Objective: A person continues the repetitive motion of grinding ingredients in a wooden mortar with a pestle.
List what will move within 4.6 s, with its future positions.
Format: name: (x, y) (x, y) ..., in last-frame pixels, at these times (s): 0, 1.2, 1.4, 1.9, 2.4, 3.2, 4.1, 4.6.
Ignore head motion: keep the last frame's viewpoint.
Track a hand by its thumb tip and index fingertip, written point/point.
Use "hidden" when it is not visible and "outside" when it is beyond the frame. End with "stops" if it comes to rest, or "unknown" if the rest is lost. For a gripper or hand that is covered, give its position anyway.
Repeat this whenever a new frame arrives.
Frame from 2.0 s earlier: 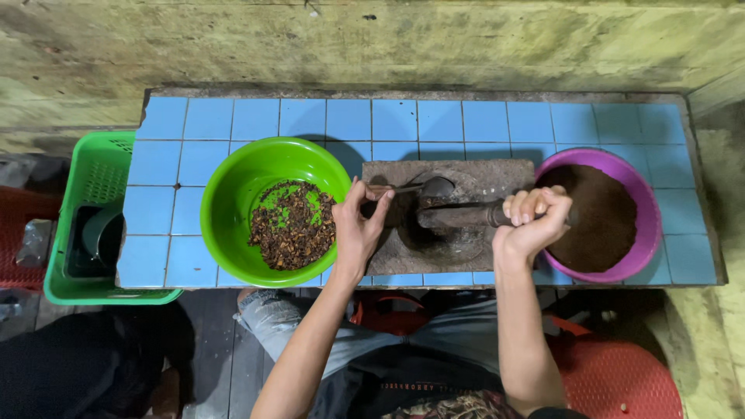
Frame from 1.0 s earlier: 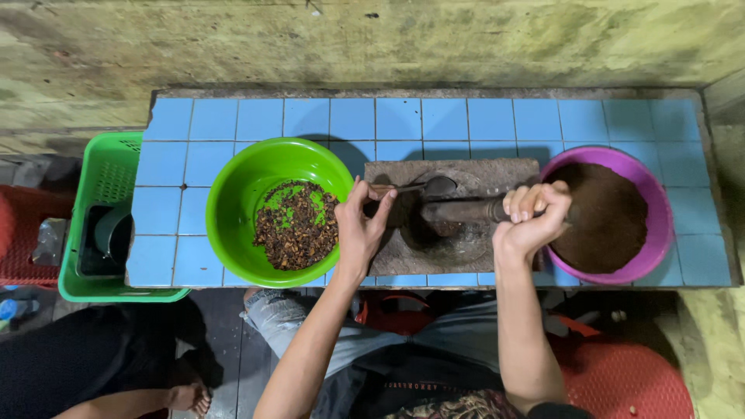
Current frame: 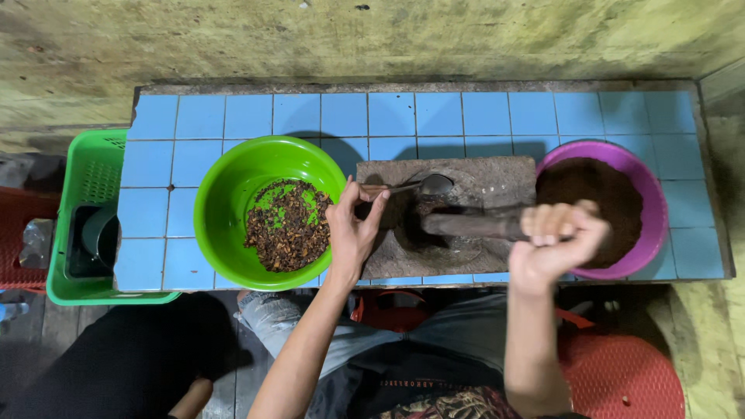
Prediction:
long wooden pestle: (503, 227) (482, 217) (488, 217) (484, 219) (481, 231) (505, 231) (467, 219) (469, 217)
right hand: (581, 211)/(572, 236) (543, 198)/(537, 222) (553, 200)/(546, 224) (546, 200)/(544, 222) (535, 210)/(533, 231) (563, 217)/(565, 241) (504, 189)/(507, 214) (511, 183)/(511, 207)

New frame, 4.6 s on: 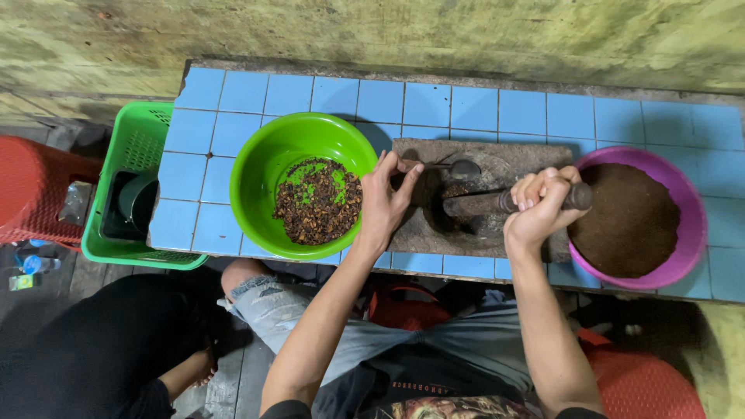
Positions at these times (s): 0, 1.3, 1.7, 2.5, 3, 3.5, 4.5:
long wooden pestle: (501, 203) (506, 207) (522, 215) (496, 208) (518, 209) (499, 205) (515, 204)
right hand: (547, 170)/(545, 194) (558, 178)/(558, 198) (576, 192)/(572, 220) (531, 180)/(529, 208) (559, 187)/(561, 214) (529, 184)/(534, 209) (563, 185)/(564, 211)

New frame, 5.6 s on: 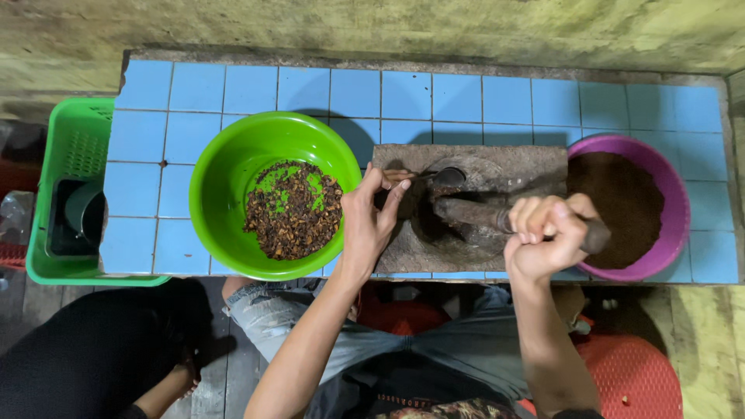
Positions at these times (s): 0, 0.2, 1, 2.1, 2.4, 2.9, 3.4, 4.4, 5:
long wooden pestle: (501, 219) (497, 212) (526, 226) (577, 258) (569, 250) (567, 222) (561, 223) stops
metal spoon with wooden handle: (420, 176) (422, 176) (430, 173) (451, 213) (443, 218) (451, 180) (430, 217) (418, 222) (410, 210)
left hand: (410, 182)/(395, 195) (410, 181)/(395, 195) (411, 179)/(397, 195) (429, 208)/(439, 211) (433, 226)/(419, 237) (443, 190)/(433, 198) (423, 217)/(405, 226) (387, 230)/(379, 250) (386, 218)/(379, 240)
right hand: (563, 207)/(554, 231) (538, 197)/(532, 222) (586, 212)/(582, 237) (667, 284)/(657, 296) (646, 269)/(641, 281) (668, 207)/(658, 225) (661, 209)/(649, 226) (666, 214)/(649, 228) (664, 215)/(649, 229)

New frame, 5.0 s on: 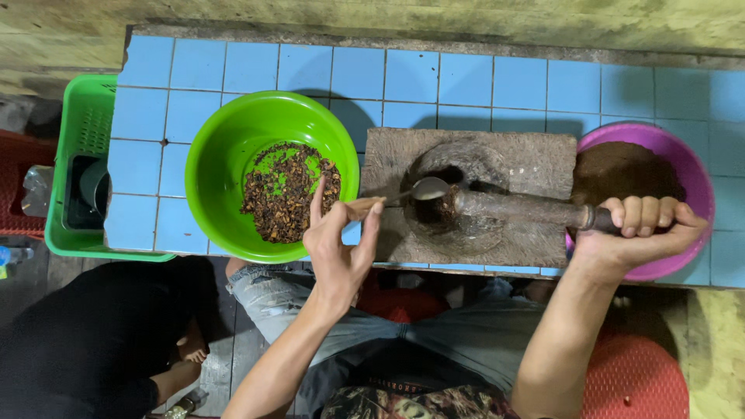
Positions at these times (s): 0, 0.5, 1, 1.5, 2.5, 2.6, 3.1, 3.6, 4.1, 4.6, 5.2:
metal spoon with wooden handle: (398, 197) (407, 206) (411, 206) (414, 212) (420, 214) (423, 216) (414, 203) (416, 206) (414, 218) (413, 217) (424, 215)
left hand: (374, 205)/(365, 227) (394, 215)/(385, 236) (390, 218)/(379, 244) (399, 225)/(396, 245) (407, 228)/(403, 248) (415, 223)/(412, 240) (395, 214)/(392, 233) (399, 217)/(392, 238) (397, 225)/(389, 244) (393, 223)/(379, 248) (403, 228)/(402, 249)

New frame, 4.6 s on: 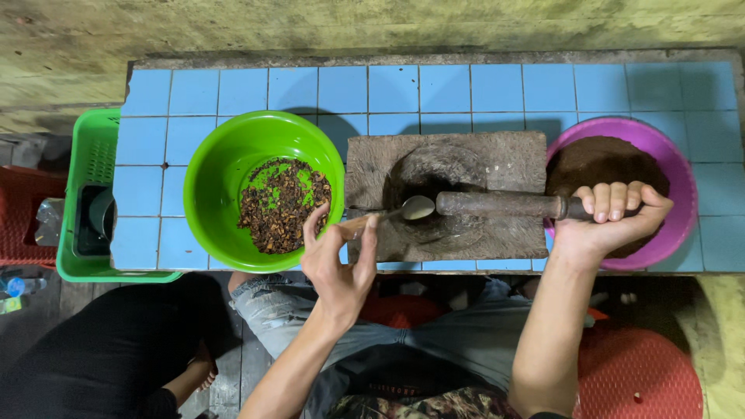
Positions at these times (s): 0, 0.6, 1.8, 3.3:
left hand: (370, 221)/(359, 245) (378, 224)/(379, 244) (378, 225)/(377, 244) (378, 224)/(369, 251)

